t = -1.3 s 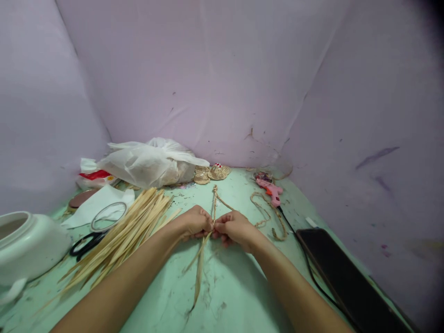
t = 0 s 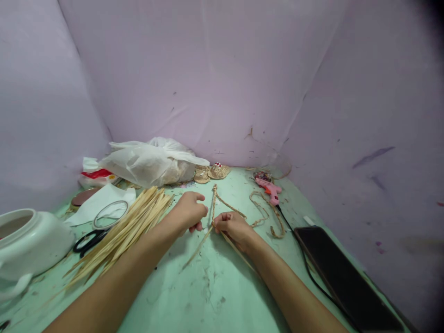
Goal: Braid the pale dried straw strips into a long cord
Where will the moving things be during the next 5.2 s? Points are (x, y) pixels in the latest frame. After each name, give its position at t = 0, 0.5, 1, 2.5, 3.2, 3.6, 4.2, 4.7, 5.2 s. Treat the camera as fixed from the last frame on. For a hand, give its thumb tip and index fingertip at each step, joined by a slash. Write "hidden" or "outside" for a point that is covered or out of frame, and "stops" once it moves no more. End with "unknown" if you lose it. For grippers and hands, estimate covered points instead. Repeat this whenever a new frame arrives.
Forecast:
pale dried straw strip: hidden hidden hidden (208, 184) (233, 249) (233, 248) (238, 256) (242, 245) (243, 250)
left hand: (210, 218)/(210, 211) (211, 229)/(210, 232) (212, 230)/(214, 233) (212, 233)/(211, 232) (214, 227)/(208, 230) (211, 228)/(208, 231) stops
right hand: (218, 230)/(216, 229) (217, 226)/(216, 231) (230, 229)/(227, 233) (199, 152)/(200, 155) (220, 223)/(217, 224) (216, 226)/(216, 228) (221, 230)/(218, 232) (221, 226)/(220, 228) (221, 234)/(221, 236)

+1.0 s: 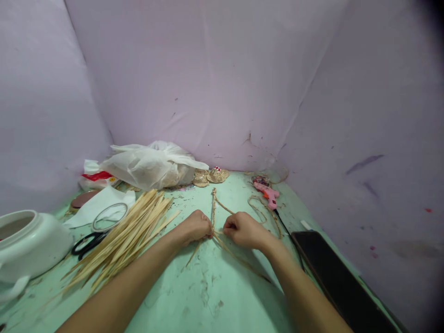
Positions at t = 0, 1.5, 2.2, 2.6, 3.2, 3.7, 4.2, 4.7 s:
pale dried straw strip: hidden (207, 187) (231, 252) (231, 251) (236, 260) (240, 248) (241, 254) (254, 245)
right hand: (229, 232)/(226, 236) (198, 157)/(200, 159) (219, 226)/(216, 227) (215, 229)/(215, 231) (219, 233)/(217, 235) (220, 229)/(218, 231) (219, 237)/(220, 239) (217, 237)/(218, 230)

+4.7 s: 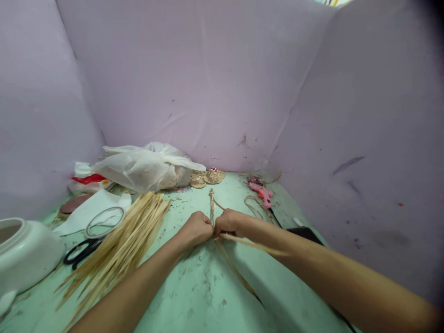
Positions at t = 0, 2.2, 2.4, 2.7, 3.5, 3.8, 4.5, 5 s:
pale dried straw strip: (253, 244) hidden hidden (177, 280) (178, 286) (179, 288) (175, 282) (173, 283)
right hand: (217, 238)/(219, 231) (220, 235)/(221, 230) (220, 235)/(221, 231) (218, 234)/(220, 232) (220, 235)/(220, 238) (220, 242)/(219, 243) (229, 228)/(228, 231) (218, 237)/(222, 242)

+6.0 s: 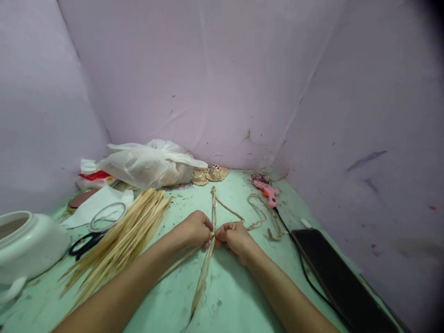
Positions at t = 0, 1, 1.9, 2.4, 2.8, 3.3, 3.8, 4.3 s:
pale dried straw strip: (173, 267) (240, 303) (248, 286) (251, 278) (250, 274) (249, 269) (255, 291) (255, 297)
right hand: (219, 239)/(217, 241) (220, 238)/(219, 235) (222, 235)/(219, 239) (224, 235)/(224, 242) (218, 255)/(213, 251) unknown

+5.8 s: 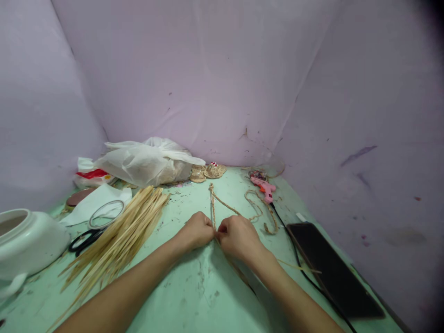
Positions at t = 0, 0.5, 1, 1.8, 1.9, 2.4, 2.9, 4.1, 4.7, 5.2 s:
pale dried straw strip: (286, 264) (246, 274) (202, 285) (209, 288) (209, 288) (209, 282) (209, 283) (209, 284) (210, 285) (227, 282)
pale dried straw strip: hidden hidden hidden hidden hidden hidden (162, 230) (172, 273) (192, 282) (203, 280)
left hand: (211, 237)/(208, 236) (210, 236)/(212, 237) (211, 232)/(211, 236) (195, 237)/(195, 242) (185, 232)/(185, 237) (156, 205)/(156, 205) (186, 218)/(183, 218) (208, 232)/(204, 236) (207, 236)/(205, 238) (214, 234)/(205, 236)
right hand: (222, 235)/(220, 237) (213, 268)/(210, 262) (216, 229)/(213, 231) (214, 235)/(215, 239) (214, 235)/(214, 239) (212, 235)/(214, 239) (213, 234)/(215, 239) (213, 235)/(214, 240) (214, 235)/(212, 239) (213, 234)/(210, 235)

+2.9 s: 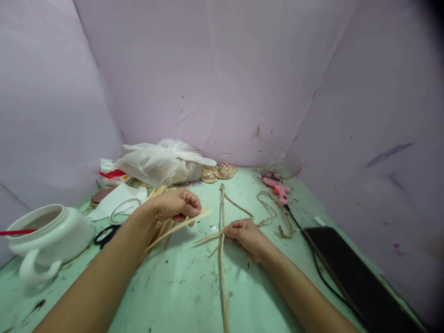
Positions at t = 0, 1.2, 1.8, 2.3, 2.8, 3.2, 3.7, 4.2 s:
pale dried straw strip: (223, 282) (223, 283) (223, 285) (242, 283) (252, 277) (269, 283) (263, 293) (257, 305)
pale dried straw strip: (177, 228) (187, 269) (206, 279) (216, 279) (210, 276) (209, 283) (205, 282) (200, 281)
left hand: (200, 217)/(197, 217) (221, 232)/(217, 235) (220, 235)/(218, 238) (227, 234)/(218, 235) (237, 231)/(227, 239) (236, 235)/(228, 239) (226, 236)/(221, 240) (223, 238)/(225, 239)
right hand: (226, 234)/(228, 239) (226, 235)/(226, 240) (226, 235)/(224, 239) (226, 234)/(223, 235) (228, 233)/(225, 235) (225, 234)/(229, 239) (229, 232)/(228, 239) (232, 244)/(229, 246)

